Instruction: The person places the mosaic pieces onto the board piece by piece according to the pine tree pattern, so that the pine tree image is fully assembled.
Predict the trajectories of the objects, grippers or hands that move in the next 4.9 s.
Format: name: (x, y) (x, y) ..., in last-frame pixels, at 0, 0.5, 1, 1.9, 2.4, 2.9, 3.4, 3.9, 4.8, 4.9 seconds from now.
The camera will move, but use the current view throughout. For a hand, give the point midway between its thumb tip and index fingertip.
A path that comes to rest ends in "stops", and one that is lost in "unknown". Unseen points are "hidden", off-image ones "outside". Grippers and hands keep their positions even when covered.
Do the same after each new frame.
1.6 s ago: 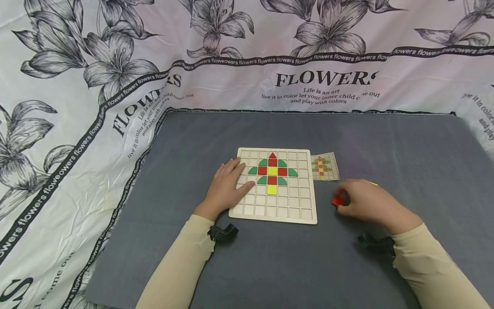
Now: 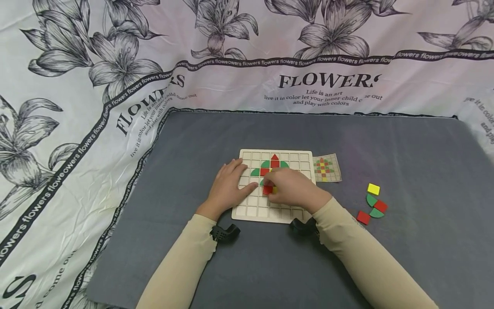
red square tile: (364, 218) (364, 218) (364, 218) (364, 218) hidden hidden hidden (363, 217) (336, 206) (333, 203)
right hand: (272, 192) (268, 192) (266, 191) (274, 196) (299, 200) (325, 203) (349, 210) (359, 217) (335, 209) (333, 207)

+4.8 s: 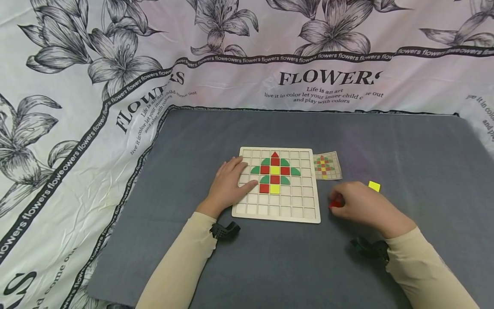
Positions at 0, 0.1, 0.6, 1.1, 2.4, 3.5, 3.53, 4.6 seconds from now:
red square tile: (336, 203) (333, 201) (310, 194) (291, 190) (285, 189) stops
right hand: (335, 207) (333, 205) (311, 197) (293, 193) (287, 194) (329, 192) (330, 192) (368, 197)

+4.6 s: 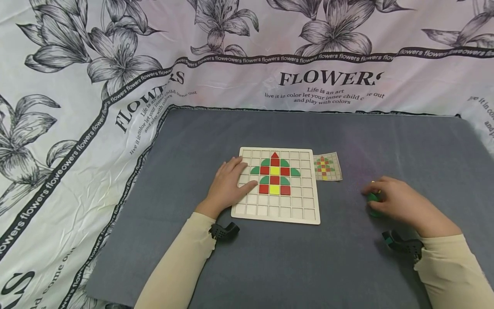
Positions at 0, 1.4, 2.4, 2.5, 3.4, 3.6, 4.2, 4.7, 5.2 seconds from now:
green quarter-circle tile: (373, 198) (340, 200) (323, 195) (318, 193) (280, 186) (272, 185) (256, 185) (255, 186) (253, 189)
right hand: (368, 199) (339, 202) (324, 198) (320, 197) (283, 189) (274, 189) (260, 188) (256, 190) (254, 193)

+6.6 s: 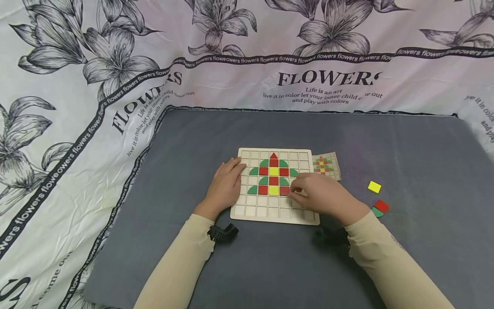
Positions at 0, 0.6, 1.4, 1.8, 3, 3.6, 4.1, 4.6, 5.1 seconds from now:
green quarter-circle tile: (377, 213) (377, 213) (377, 213) (377, 213) (363, 209) (338, 205) (314, 196) (302, 194) (296, 193)
right hand: (293, 197) (333, 199) (372, 205) (376, 208) (359, 214) (337, 208) (315, 200) (303, 197) (299, 196)

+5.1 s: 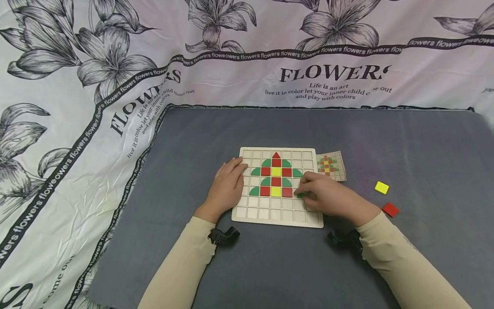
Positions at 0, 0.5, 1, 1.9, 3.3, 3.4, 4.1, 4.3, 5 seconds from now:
red square tile: (391, 209) (391, 209) (391, 209) hidden (374, 207) (370, 208) (339, 203) (328, 202) (297, 203)
right hand: (302, 197) (300, 193) (314, 190) (364, 187) (370, 209) (366, 210) (339, 206) (329, 205) (297, 205)

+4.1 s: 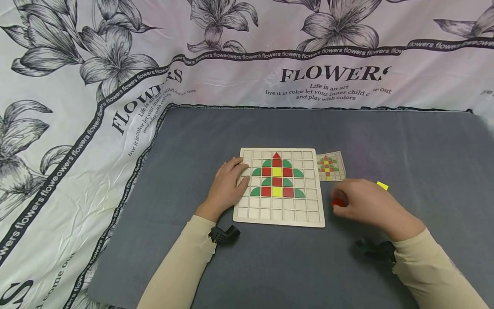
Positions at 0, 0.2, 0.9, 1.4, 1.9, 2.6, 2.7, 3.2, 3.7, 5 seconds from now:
red square tile: (339, 203) (328, 201) (297, 203) (282, 204) (279, 203) stops
right hand: (339, 205) (329, 204) (297, 204) (282, 206) (279, 207) (285, 204) (288, 203) (302, 196) (324, 192) (377, 192)

